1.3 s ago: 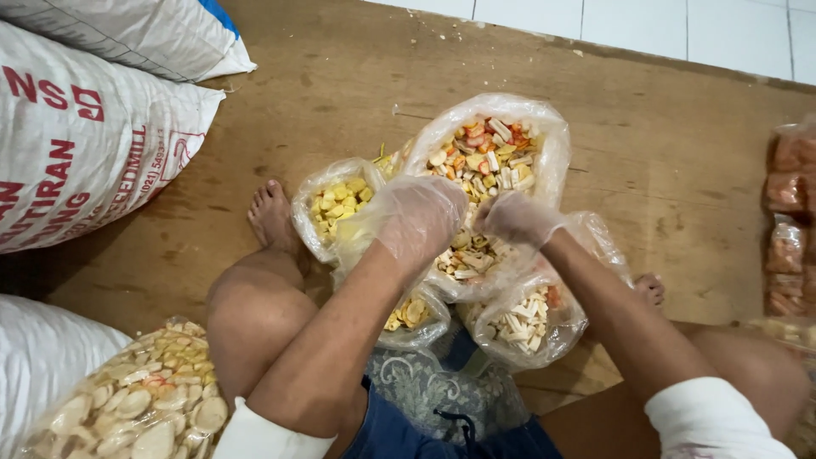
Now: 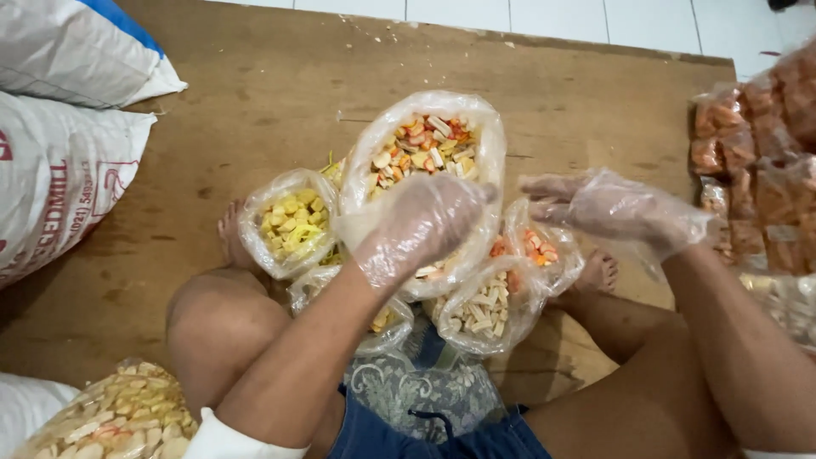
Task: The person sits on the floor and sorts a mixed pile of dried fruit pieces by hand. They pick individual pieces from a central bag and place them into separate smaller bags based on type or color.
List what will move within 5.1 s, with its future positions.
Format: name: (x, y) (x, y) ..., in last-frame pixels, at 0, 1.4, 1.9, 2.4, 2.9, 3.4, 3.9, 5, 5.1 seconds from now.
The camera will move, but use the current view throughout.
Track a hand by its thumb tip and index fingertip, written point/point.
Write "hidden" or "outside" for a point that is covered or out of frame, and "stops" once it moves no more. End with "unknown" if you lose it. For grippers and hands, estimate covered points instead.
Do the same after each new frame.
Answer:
small orange dried fruit piece: hidden hidden (504, 208) (487, 190) (490, 194) (500, 184) (561, 208) hidden hidden
left hand: (486, 174)/(492, 222) (424, 173)/(433, 159) (499, 198)/(476, 217) (485, 187)/(466, 199) (481, 194)/(484, 188) (488, 181)/(484, 181) (474, 150)/(473, 157) (449, 139)/(415, 106) (420, 110)/(407, 101)
right hand: (530, 208)/(517, 184) (606, 221)/(564, 211) (510, 236)/(495, 204) (488, 210)/(477, 203) (489, 213)/(487, 204) (495, 202)/(500, 178) (567, 218)/(552, 210) (431, 230)/(424, 224) (424, 233)/(419, 226)

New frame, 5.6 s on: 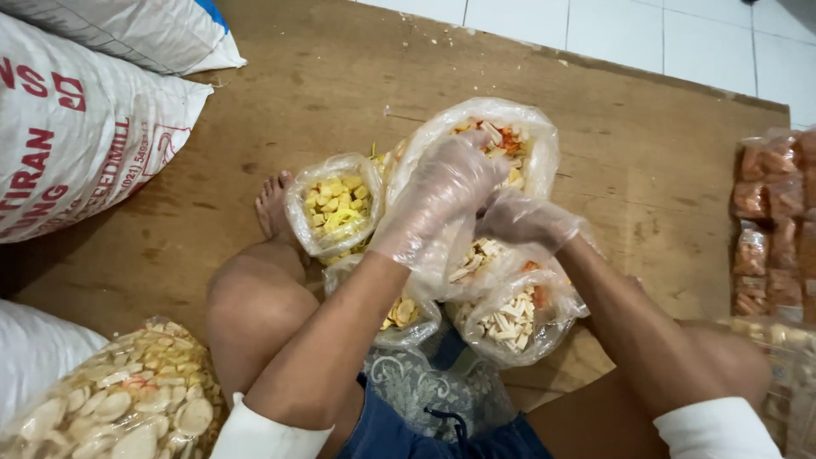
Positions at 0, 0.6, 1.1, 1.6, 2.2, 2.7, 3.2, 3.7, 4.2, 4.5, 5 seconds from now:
small orange and white dried fruit piece: hidden (500, 178) hidden hidden hidden hidden hidden hidden (557, 193) (580, 205) (577, 223)
small red-orange dried fruit piece: hidden hidden hidden hidden hidden (619, 204) (624, 257) hidden hidden hidden hidden
left hand: (511, 147)/(467, 124) (468, 159)/(440, 147) (381, 202)/(366, 193) (438, 179)/(413, 176) (503, 159)/(486, 173) (495, 177)/(491, 190) (498, 152)/(478, 156) (499, 151)/(512, 155) (556, 210)/(551, 193) (590, 222)/(585, 188) (589, 239)/(583, 192)
right hand: (461, 243)/(463, 235) (502, 178)/(501, 166) (457, 184)/(457, 180) (486, 199)/(484, 201) (503, 192)/(499, 205) (626, 209)/(609, 209) (659, 252)/(630, 258) (600, 214)/(582, 194) (558, 212)/(549, 199) (589, 220)/(582, 207) (583, 233)/(579, 214)

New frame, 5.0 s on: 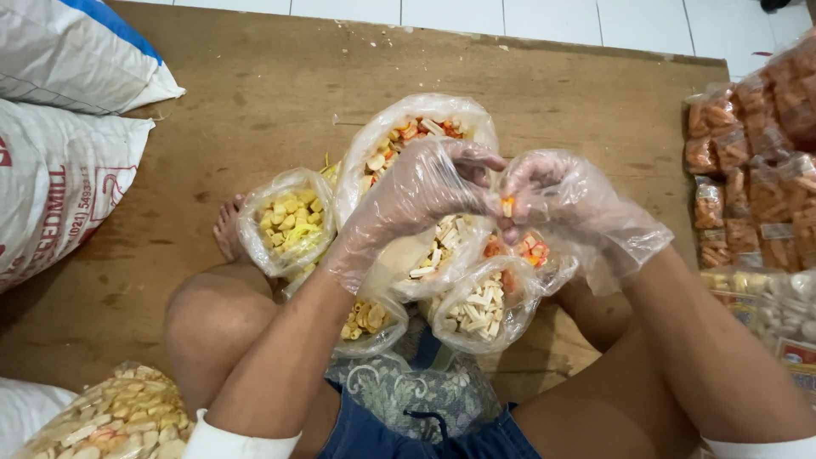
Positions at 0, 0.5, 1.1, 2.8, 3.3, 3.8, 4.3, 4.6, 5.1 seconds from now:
small orange and white dried fruit piece: (507, 204) (505, 172) hidden hidden hidden hidden hidden hidden hidden
left hand: (510, 219)/(503, 173) (501, 183)/(480, 156) (462, 160)/(475, 133) (276, 55)/(339, 27) (213, 56)/(324, 38) (321, 80)/(289, 129) (375, 119)/(327, 127) (373, 104)/(334, 121) (358, 75)/(400, 71)
right hand: (514, 213)/(509, 195) (510, 183)/(500, 175) (577, 229)/(560, 224) (378, 287)/(400, 300) (395, 245)/(379, 258) (364, 254)/(379, 271) (347, 230)/(360, 248) (374, 174)/(386, 193) (431, 130)/(425, 139)

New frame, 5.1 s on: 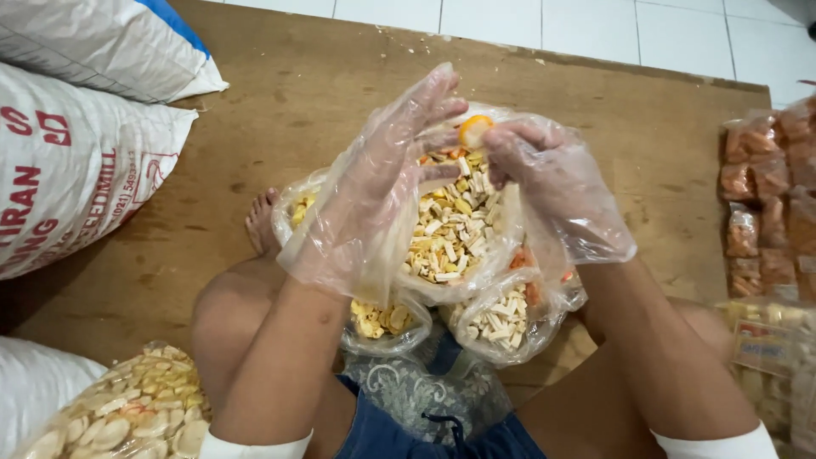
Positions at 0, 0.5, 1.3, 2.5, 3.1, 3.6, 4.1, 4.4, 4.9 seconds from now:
round orange-rimmed dried fruit slice: (476, 131) (415, 150) (360, 129) (445, 87) (441, 105) (447, 114) (511, 165) (504, 167) (533, 188)
left hand: (439, 82)/(462, 79) (437, 101)/(452, 123) (370, 122)/(359, 92) (452, 89)/(462, 75) (449, 102)/(453, 92) (456, 112)/(456, 100) (512, 163)/(524, 148) (502, 182)/(524, 155) (514, 152)/(512, 128)
right hand: (488, 138)/(477, 146) (452, 130)/(464, 165) (386, 231)/(378, 236) (618, 221)/(627, 240) (619, 225)/(627, 232) (611, 254)/(618, 246) (537, 168)/(511, 182) (515, 163)/(512, 163) (543, 195)/(527, 171)

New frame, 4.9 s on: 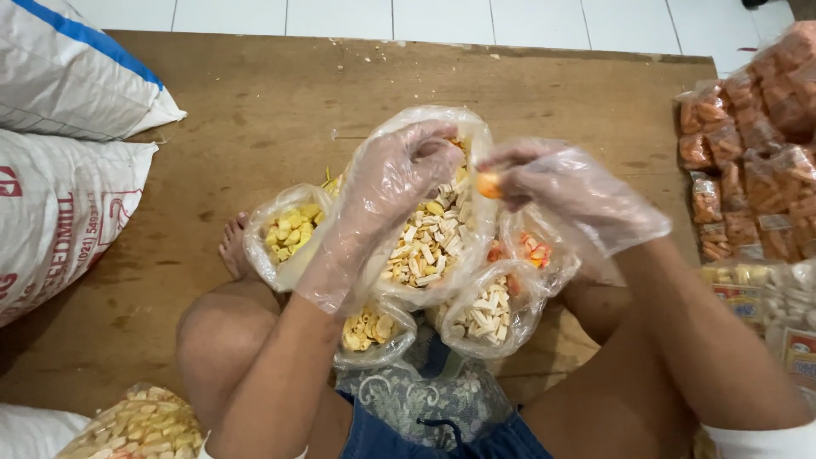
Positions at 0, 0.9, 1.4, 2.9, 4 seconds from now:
left hand: (461, 153)/(459, 129) (410, 102)/(369, 94) (351, 92)/(325, 121) (458, 139)/(454, 128) (385, 95)/(377, 80)
right hand: (498, 191)/(481, 168) (494, 214)/(476, 208) (445, 213)/(450, 211) (435, 148)/(443, 132) (489, 199)/(472, 193)

